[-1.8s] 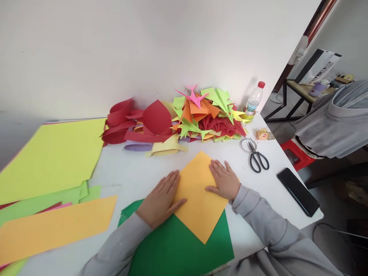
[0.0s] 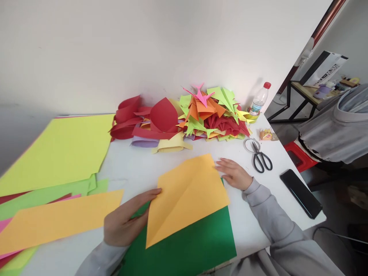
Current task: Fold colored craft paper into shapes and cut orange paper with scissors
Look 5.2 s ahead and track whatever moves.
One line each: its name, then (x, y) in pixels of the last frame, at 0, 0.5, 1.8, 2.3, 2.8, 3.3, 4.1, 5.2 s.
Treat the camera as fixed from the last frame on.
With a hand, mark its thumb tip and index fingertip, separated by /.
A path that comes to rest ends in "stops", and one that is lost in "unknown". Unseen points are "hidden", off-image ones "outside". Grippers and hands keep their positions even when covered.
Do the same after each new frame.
orange square sheet of paper: (187, 197) (189, 193) (200, 168) (200, 170) (201, 172) (202, 173) (203, 173) (199, 171)
left hand: (153, 205)/(158, 195) (161, 194)/(161, 184) (176, 170)/(164, 162) (200, 181)/(199, 169) (203, 182)/(199, 169) (204, 184)/(200, 170) (204, 184)/(200, 170) (199, 184)/(199, 164)
right hand: (224, 173)/(215, 167) (220, 184)/(211, 177) (220, 164)/(223, 158) (219, 166)/(224, 153) (223, 168)/(220, 160) (224, 168)/(221, 161) (223, 169)/(222, 163) (223, 166)/(222, 159)

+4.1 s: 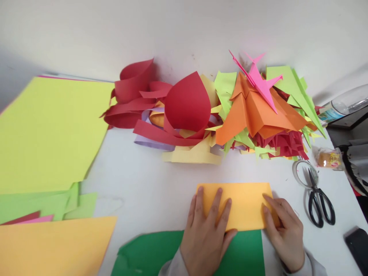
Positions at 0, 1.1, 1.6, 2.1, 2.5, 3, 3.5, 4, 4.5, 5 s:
left hand: (235, 227)/(230, 200) (226, 221)/(234, 200) (226, 221)/(234, 200) (226, 221)/(234, 201) (225, 221)/(234, 201) (225, 221)/(235, 201) (225, 220)/(235, 200) (225, 221)/(235, 201) (225, 221)/(234, 199) (229, 222)/(231, 199)
right hand: (266, 210)/(264, 197) (267, 206)/(264, 191) (268, 203)/(264, 189) (269, 203)/(265, 189) (269, 202)/(264, 188) (270, 202)/(265, 187) (270, 202)/(264, 187) (270, 202)/(265, 187) (266, 202)/(265, 188) (263, 204)/(265, 188)

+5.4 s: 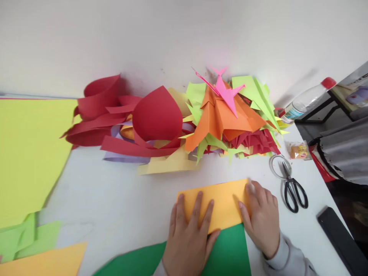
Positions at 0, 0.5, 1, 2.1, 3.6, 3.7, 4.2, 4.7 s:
orange square sheet of paper: (214, 205) (214, 202) (217, 202) (218, 201) (217, 193) (217, 192) (219, 191) (217, 194)
left hand: (213, 225)/(213, 202) (216, 222)/(214, 200) (209, 215)/(213, 198) (214, 216)/(212, 197) (213, 206)/(211, 185) (213, 206)/(211, 185) (210, 208)/(212, 186) (216, 216)/(215, 195)
right hand: (240, 202)/(246, 185) (232, 209)/(241, 184) (217, 220)/(238, 183) (221, 216)/(238, 183) (223, 206)/(237, 176) (226, 205)/(238, 176) (232, 201)/(243, 176) (236, 203)/(239, 181)

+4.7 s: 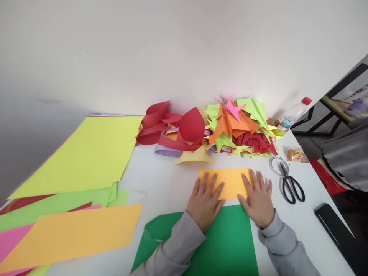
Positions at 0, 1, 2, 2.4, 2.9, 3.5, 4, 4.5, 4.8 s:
left hand: (224, 200)/(224, 183) (220, 201)/(223, 185) (224, 195)/(220, 183) (222, 194)/(221, 183) (218, 195)/(220, 183) (208, 195)/(219, 183) (208, 196)/(220, 182) (216, 192)/(221, 182) (217, 192)/(220, 181)
right hand: (240, 193)/(242, 175) (237, 196)/(237, 175) (233, 196)/(239, 176) (231, 194)/(239, 176) (235, 196)/(239, 176) (258, 197)/(244, 175) (242, 194)/(240, 177) (230, 198)/(227, 191) (231, 197)/(227, 189)

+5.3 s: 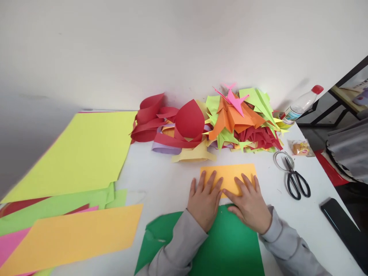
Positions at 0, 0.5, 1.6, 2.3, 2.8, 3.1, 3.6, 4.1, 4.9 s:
orange square sheet of paper: (229, 180) (228, 180) (227, 179) (229, 180) (229, 184) (228, 184) (238, 179) (228, 187) (211, 182)
left hand: (219, 191)/(222, 178) (218, 192)/(221, 177) (196, 193)/(202, 179) (219, 199)/(225, 195) (228, 201)/(234, 198) (225, 202)/(230, 200) (206, 193)/(214, 191) (225, 205)/(235, 202) (207, 196)/(216, 198)
right hand: (228, 207)/(223, 190) (226, 219)/(221, 194) (227, 212)/(223, 194) (229, 202)/(228, 187) (232, 196)/(228, 192) (233, 198)/(228, 193) (247, 190)/(239, 184) (232, 201)/(227, 195) (257, 185)/(252, 181)

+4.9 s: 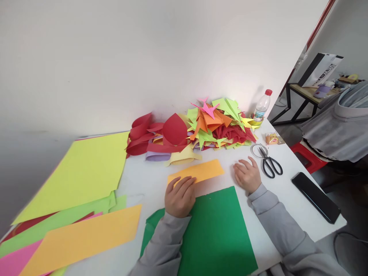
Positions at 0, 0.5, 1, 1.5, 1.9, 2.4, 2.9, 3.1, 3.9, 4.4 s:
orange square sheet of paper: (195, 173) (204, 178) (210, 174) (216, 169) (217, 169) (217, 169) (217, 169) (216, 169) (215, 170) (213, 172)
left hand: (193, 185)/(201, 185) (208, 188)/(215, 186) (207, 187)/(212, 186) (195, 182)/(200, 182) (194, 182)/(199, 182) (193, 182)/(197, 182) (192, 182)/(198, 181) (191, 182)/(197, 181) (190, 182)/(196, 182) (201, 185)/(206, 182)
right hand: (235, 171)/(231, 169) (218, 184)/(214, 183) (222, 182)/(217, 181) (230, 176)/(224, 174) (230, 175)/(224, 174) (230, 175)/(224, 174) (230, 175)/(224, 174) (230, 176)/(224, 174) (229, 176)/(223, 175) (225, 179)/(219, 178)

